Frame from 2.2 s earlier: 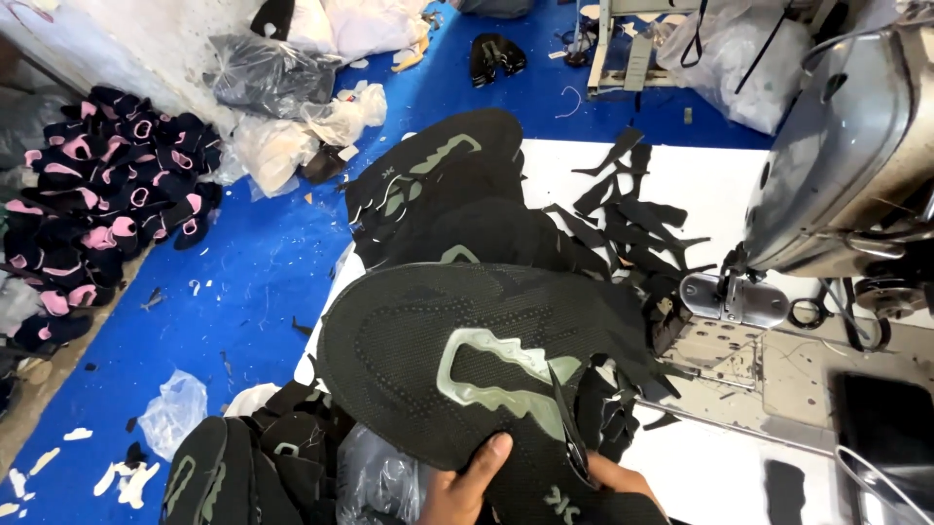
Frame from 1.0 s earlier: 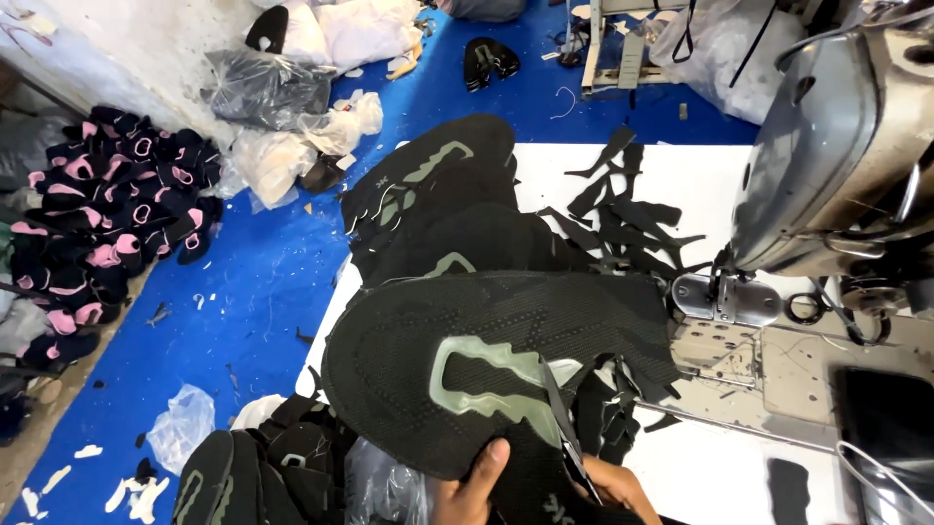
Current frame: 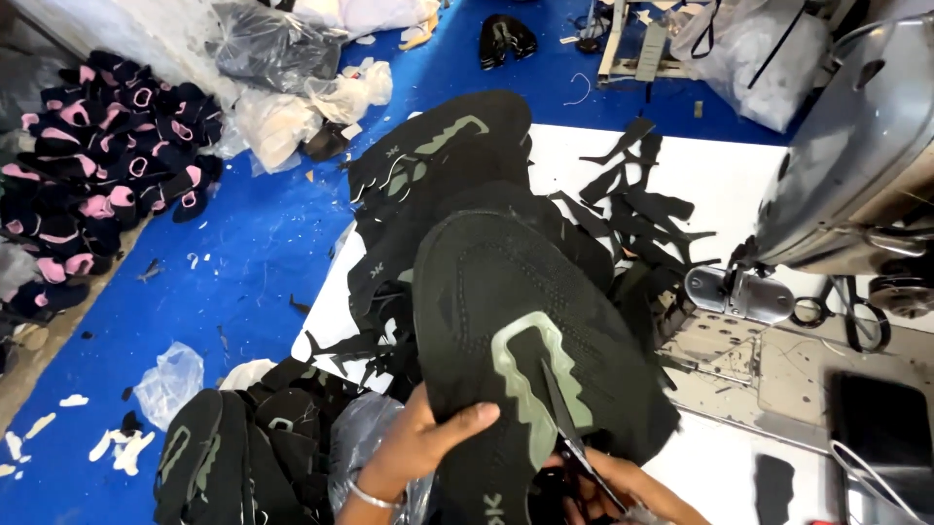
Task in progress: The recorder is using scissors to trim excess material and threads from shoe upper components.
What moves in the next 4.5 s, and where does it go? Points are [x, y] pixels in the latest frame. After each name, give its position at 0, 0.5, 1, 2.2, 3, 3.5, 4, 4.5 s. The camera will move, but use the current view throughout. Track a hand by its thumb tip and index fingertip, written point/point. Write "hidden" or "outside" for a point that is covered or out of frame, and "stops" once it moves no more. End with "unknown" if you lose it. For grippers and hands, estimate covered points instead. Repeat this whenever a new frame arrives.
black shoe upper with green trim: [533, 365] [545, 361] [544, 365] [542, 376] [554, 359] [565, 370] [554, 373] [533, 355]
left hand: [487, 405]/[493, 379] [499, 402]/[509, 377] [501, 415]/[510, 384] [506, 430]/[509, 391] [506, 375]/[491, 306] [516, 382]/[508, 306] [533, 410]/[512, 354] [502, 372]/[486, 311]
right hand: [581, 450]/[551, 467] [578, 502]/[541, 453] outside/[546, 456] [564, 514]/[538, 449] [548, 498]/[546, 464] [559, 509]/[547, 446] [583, 491]/[562, 439] [576, 454]/[559, 422]

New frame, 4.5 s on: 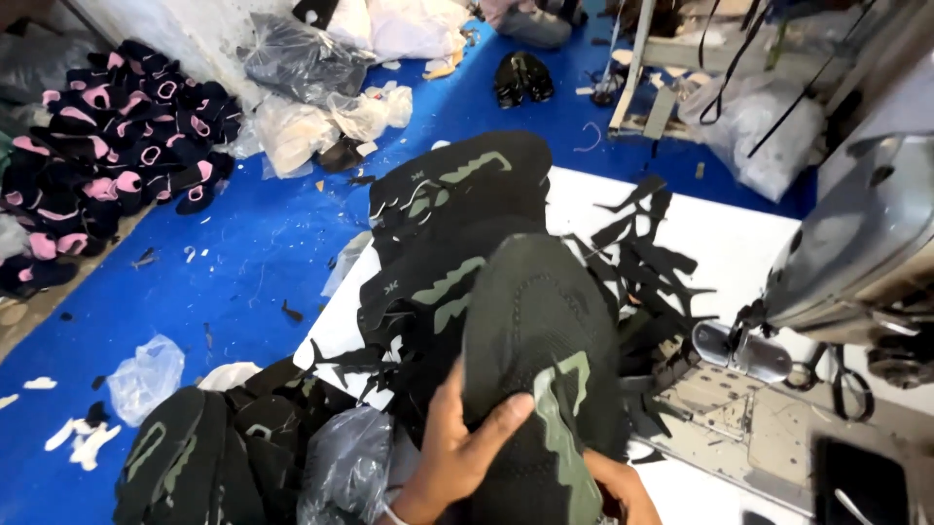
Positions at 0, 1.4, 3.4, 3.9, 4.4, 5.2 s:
metal scissors with wrapped handle: hidden [510, 290] hidden hidden [491, 366] [482, 366]
black shoe upper with green trim: [552, 386] [502, 274] [520, 324] [516, 327] [517, 328] [497, 324]
left hand: [521, 401]/[506, 340] [478, 283]/[482, 269] [478, 344]/[471, 315] [410, 359]/[427, 322] [458, 334]/[452, 288] [449, 340]/[442, 298]
right hand: [576, 491]/[558, 457] [538, 366]/[512, 321] unknown

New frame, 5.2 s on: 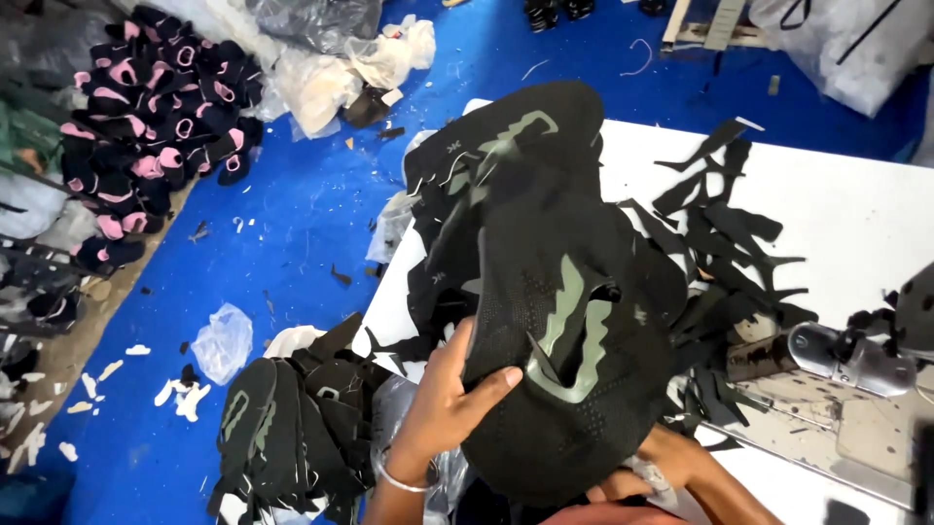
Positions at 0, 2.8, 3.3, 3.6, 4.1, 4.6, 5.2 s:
metal scissors with wrapped handle: [543, 362] hidden [578, 334] [574, 341] [571, 336] [572, 327] [568, 310]
black shoe upper with green trim: [569, 350] [576, 338] [590, 345] [591, 345] [583, 339] [594, 348] [607, 344]
left hand: [517, 371]/[506, 318] [541, 362]/[535, 345] [550, 370]/[540, 331] [550, 367]/[537, 320] [543, 363]/[536, 326] [550, 361]/[543, 331] [560, 361]/[558, 350]

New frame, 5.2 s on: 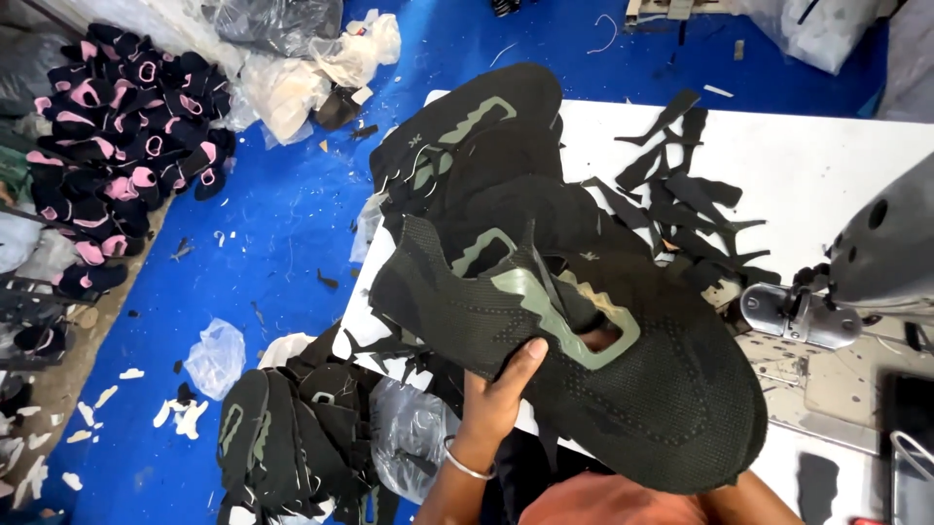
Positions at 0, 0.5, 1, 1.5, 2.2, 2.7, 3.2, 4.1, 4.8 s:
metal scissors with wrapped handle: [552, 292] [552, 296] [577, 339] [617, 407] [612, 395] [609, 384] [606, 389] [646, 330] [564, 390]
black shoe upper with green trim: [581, 324] [578, 333] [507, 316] [502, 378] [523, 377] [528, 378] [524, 379] [401, 400] [500, 388]
left hand: [535, 346]/[533, 335] [533, 352]/[530, 335] [456, 330]/[450, 303] [495, 349]/[479, 299] [524, 366]/[502, 331] [524, 375]/[504, 334] [527, 366]/[512, 341] [325, 428]/[308, 390] [444, 403]/[441, 346]
right hand: [550, 320]/[544, 300] [543, 302]/[537, 282] [617, 398]/[606, 369] [622, 478]/[595, 395] [610, 468]/[585, 394] [597, 460]/[590, 413] [606, 425]/[621, 419] [628, 386]/[623, 339] [567, 464]/[543, 393]

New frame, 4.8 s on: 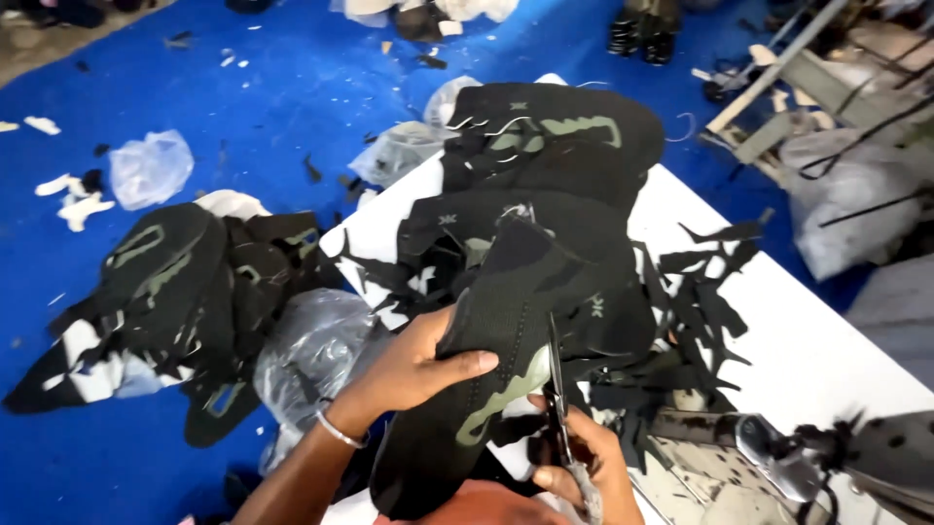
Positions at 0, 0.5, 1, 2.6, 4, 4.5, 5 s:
metal scissors with wrapped handle: [560, 411] [563, 409] [613, 381] hidden hidden hidden [615, 385]
black shoe upper with green trim: [482, 372] [499, 374] [322, 251] [186, 281] stops
black shoe upper with green trim: [474, 241] [474, 241] [474, 241] [474, 241] [474, 241] [474, 241] [590, 310]
left hand: [494, 360]/[507, 309] [501, 366]/[512, 312] [208, 241]/[189, 207] [413, 393]/[416, 389] [594, 184]/[555, 147] [604, 202]/[570, 161] [551, 288]/[526, 229]
right hand: [531, 473]/[535, 401] [529, 443]/[550, 396] [574, 408]/[591, 384] [604, 422]/[617, 411] unknown

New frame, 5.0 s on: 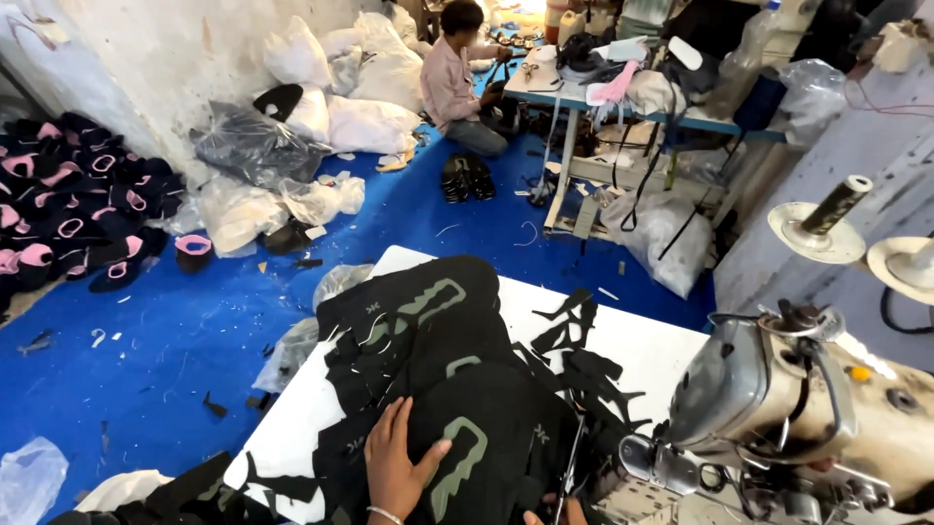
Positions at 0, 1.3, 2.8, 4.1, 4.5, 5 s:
metal scissors with wrapped handle: [565, 484] [587, 503] outside outside outside outside
black shoe upper with green trim: [455, 464] [441, 440] [456, 455] [447, 470] [444, 455] [449, 453]
left hand: [447, 441]/[405, 400] [408, 475]/[411, 452] [464, 519]/[463, 501] outside/[457, 517] [420, 499]/[427, 479] [430, 496]/[427, 469]
right hand: [527, 506]/[550, 497] outside/[553, 516] outside outside outside outside

